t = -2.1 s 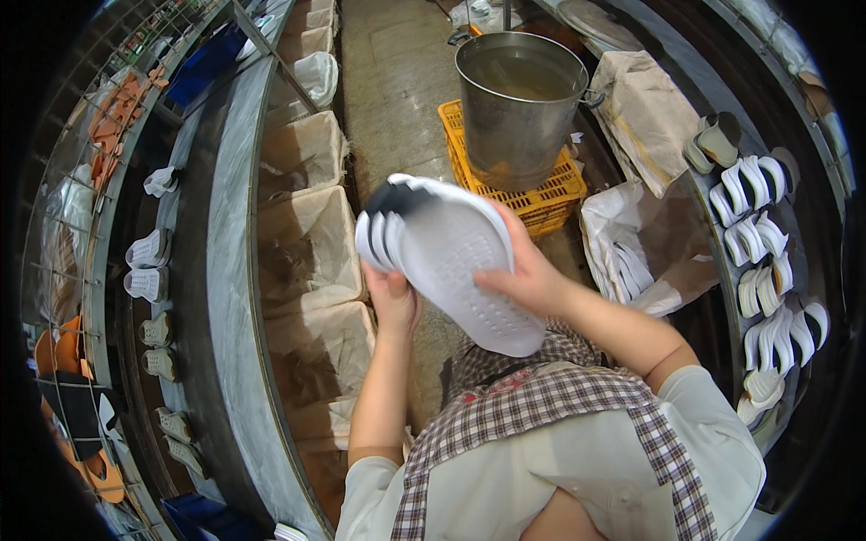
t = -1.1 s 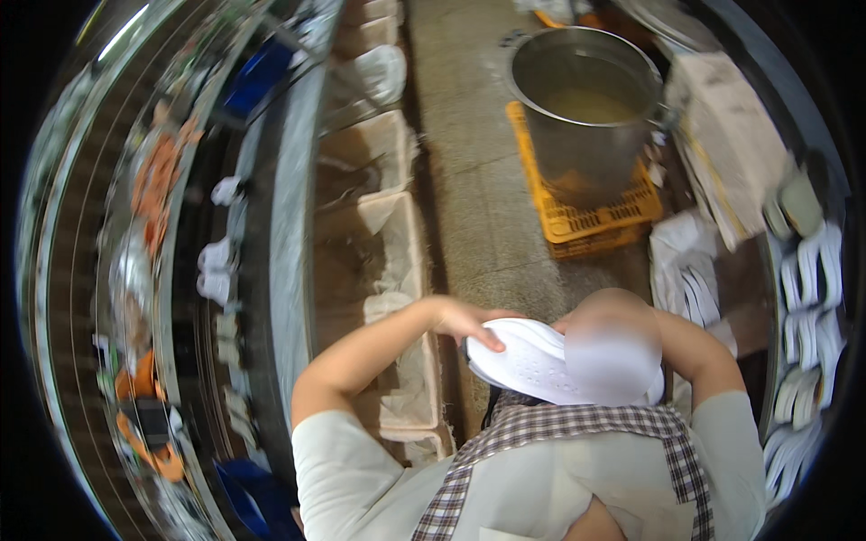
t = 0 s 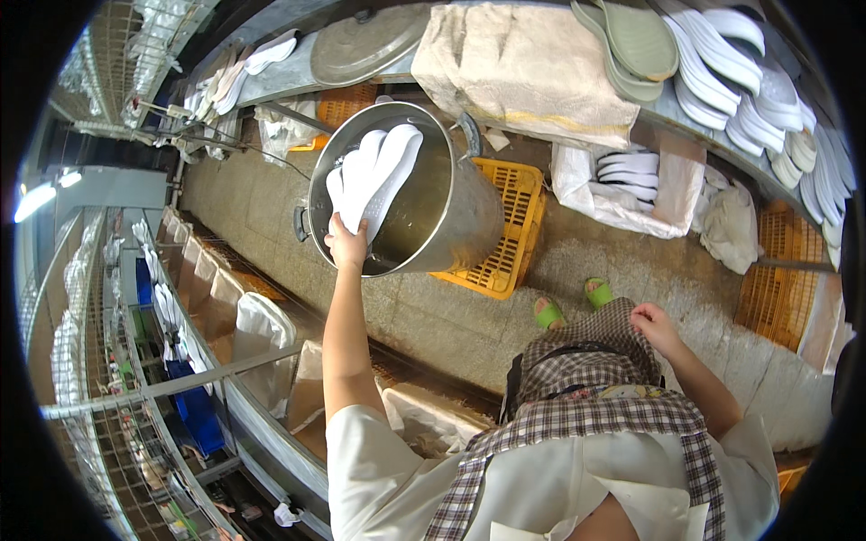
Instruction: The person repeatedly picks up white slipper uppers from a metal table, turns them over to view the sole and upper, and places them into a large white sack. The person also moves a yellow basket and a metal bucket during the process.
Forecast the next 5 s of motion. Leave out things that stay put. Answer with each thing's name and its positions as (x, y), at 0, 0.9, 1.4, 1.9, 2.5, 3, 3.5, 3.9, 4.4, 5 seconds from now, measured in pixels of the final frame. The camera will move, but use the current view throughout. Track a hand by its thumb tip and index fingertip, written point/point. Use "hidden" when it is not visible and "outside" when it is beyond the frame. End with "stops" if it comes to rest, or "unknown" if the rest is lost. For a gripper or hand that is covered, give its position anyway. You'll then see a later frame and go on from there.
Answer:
bunch of white shoe soles: (372, 179) (376, 176) (379, 172) (377, 168) (376, 172) (345, 176) (329, 187) (359, 268) (442, 354) (529, 426)
left hand: (364, 222)/(332, 213) (377, 226)/(348, 210) (379, 226)/(352, 208) (380, 224)/(351, 207) (375, 224)/(346, 206) (318, 234)/(303, 207) (316, 252)/(288, 245) (374, 313)/(401, 299) (460, 406)/(482, 378) (571, 412)/(559, 396)
right hand: (633, 317)/(632, 316) (632, 330)/(633, 328) (639, 333)/(640, 330) (639, 334)/(641, 331) (639, 328)/(641, 327) (636, 309)/(638, 307) (652, 290)/(653, 289) (655, 280)/(655, 278) (613, 304)/(610, 296) (573, 401)/(580, 360)

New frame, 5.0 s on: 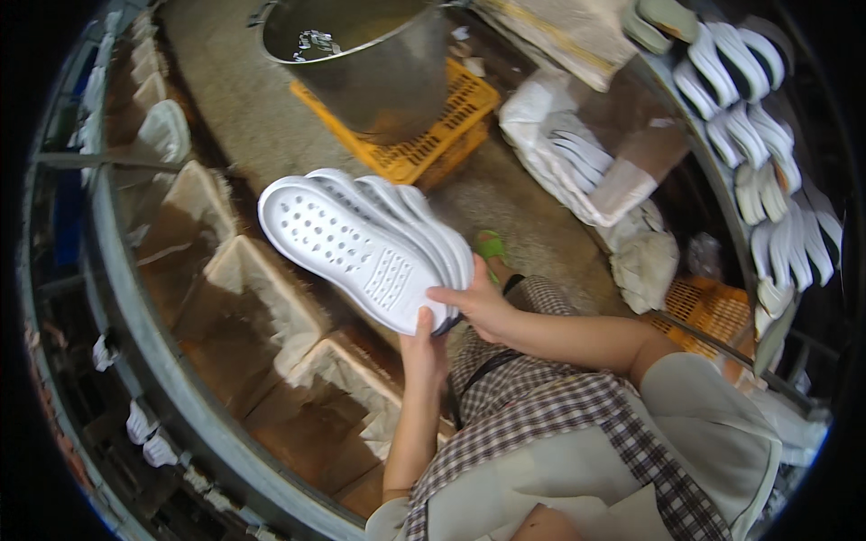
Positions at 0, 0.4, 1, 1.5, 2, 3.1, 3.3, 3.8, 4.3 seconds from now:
bunch of white shoe soles: (368, 250) (505, 186) (604, 121) (586, 117) (584, 111) (507, 126) hidden hidden hidden
left hand: (422, 309)/(413, 290) (528, 277)/(485, 261) (539, 301)/(522, 298) (554, 306)/(545, 305) (552, 303)/(553, 303) (299, 331)/(284, 324) (220, 336)/(205, 331) (117, 355)/(121, 368) (115, 356)/(119, 350)
right hand: (431, 292)/(455, 259) (528, 252)/(531, 231) (632, 133)/(640, 119) (612, 143)/(615, 122) (602, 132)/(611, 110) (419, 284)/(408, 282) (370, 238)/(362, 237) (282, 204)/(279, 200) (247, 231)/(246, 225)

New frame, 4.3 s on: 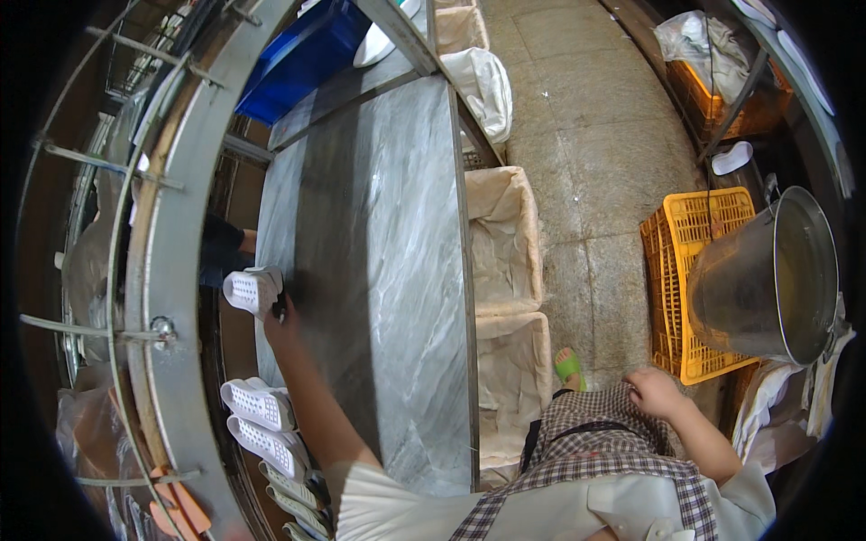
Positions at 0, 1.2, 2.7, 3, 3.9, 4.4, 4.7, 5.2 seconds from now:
white perforated shoe sole: (248, 289) (709, 411) (703, 405) (731, 418) (737, 374) (458, 305) (404, 275) (407, 275)
white shoe sole with black tread: (264, 291) (718, 426) (742, 394) (713, 442) (619, 499) (427, 498) (415, 472) (630, 493)
left hand: (269, 306)/(277, 297) (689, 399)/(690, 394) (686, 403)/(680, 366) (707, 412)/(706, 389) (586, 459)/(650, 406) (422, 475)/(430, 447) (415, 464)/(421, 443) (580, 484)/(576, 462)
right hand: (632, 394)/(628, 380) (743, 382)/(701, 387) (730, 436)/(734, 380) (737, 413)/(735, 410) (782, 383)/(727, 347) (498, 290)/(459, 274) (416, 246)/(414, 245) (624, 469)/(618, 451)

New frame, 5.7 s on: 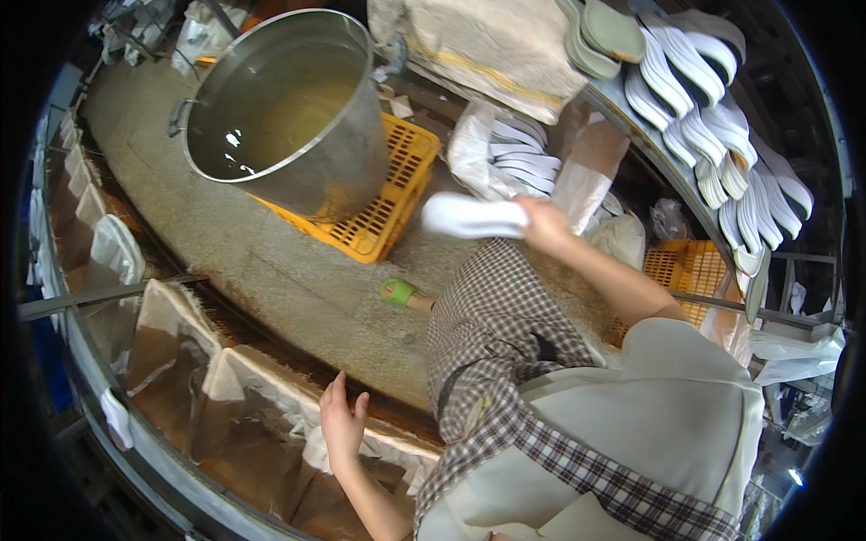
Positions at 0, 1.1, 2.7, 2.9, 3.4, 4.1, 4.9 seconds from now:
white shoe sole with black tread: (476, 216) (534, 111) (525, 124) (525, 124) hidden hidden hidden
left hand: (365, 396)/(341, 375) (530, 385)/(532, 383) (536, 386)/(535, 383) (512, 398)/(517, 397) (399, 408)/(376, 407) (157, 313)/(154, 304) (53, 180)/(52, 178)
right hand: (517, 225)/(512, 207) (541, 119)/(546, 106) (524, 149)/(520, 135) (549, 216)/(544, 210) (421, 354)/(410, 345) (168, 299)/(170, 290) (116, 151)/(120, 141)

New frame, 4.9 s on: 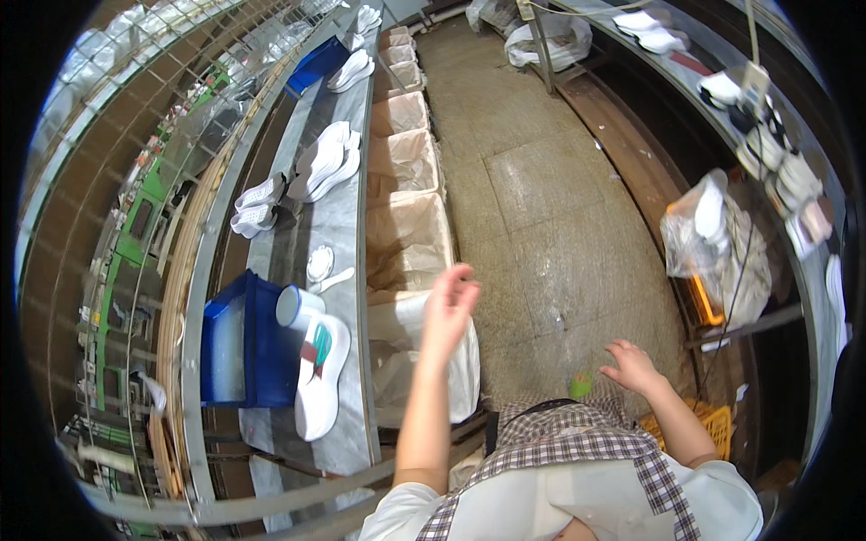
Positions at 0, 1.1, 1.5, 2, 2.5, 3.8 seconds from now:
white shoe soles with black tread: (257, 197) (251, 205) (283, 120) (427, 35) (441, 41) (444, 61)
white shoe soles with black tread: (265, 202) (258, 207) (295, 123) (439, 34) (457, 40) (459, 60)
left hand: (472, 291)/(465, 271) (262, 210)/(265, 212) (286, 149)/(291, 148) (436, 84)/(437, 94) (437, 76)/(434, 82) (439, 98)/(438, 105)
right hand: (604, 372)/(609, 349) (526, 194)/(531, 192) (452, 132)/(451, 128) (449, 58)/(432, 72) (459, 67)/(446, 76) (456, 80)/(442, 95)

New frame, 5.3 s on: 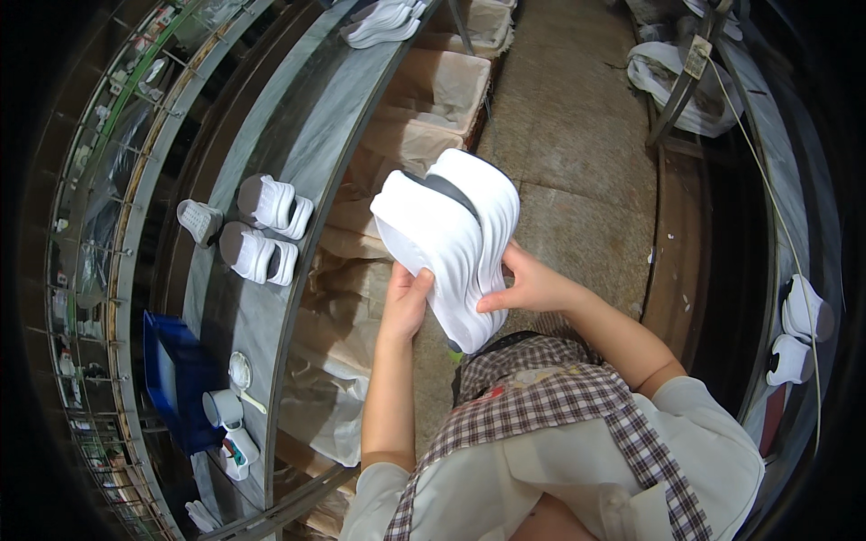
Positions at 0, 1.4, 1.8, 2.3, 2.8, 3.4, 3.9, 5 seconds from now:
white shoe soles with black tread: (428, 257) (477, 272) (456, 256) (467, 262) (471, 242) (473, 246) (564, 205) (443, 238)
white shoe soles with black tread: (478, 237) (433, 286) (424, 269) (431, 278) (366, 292) (377, 302) (363, 298) (424, 263)
left hand: (428, 268)/(423, 242) (440, 269)/(455, 255) (447, 281)/(400, 254) (448, 285)/(398, 256) (344, 273)/(359, 253) (354, 281)/(380, 258) (344, 289)/(406, 245) (419, 254)/(392, 241)
right hand: (481, 311)/(473, 232) (511, 265)/(478, 247) (486, 309)/(476, 259) (489, 312)/(478, 254) (497, 212)/(460, 231) (500, 207)/(462, 223) (568, 191)/(512, 199) (475, 222)/(467, 224)

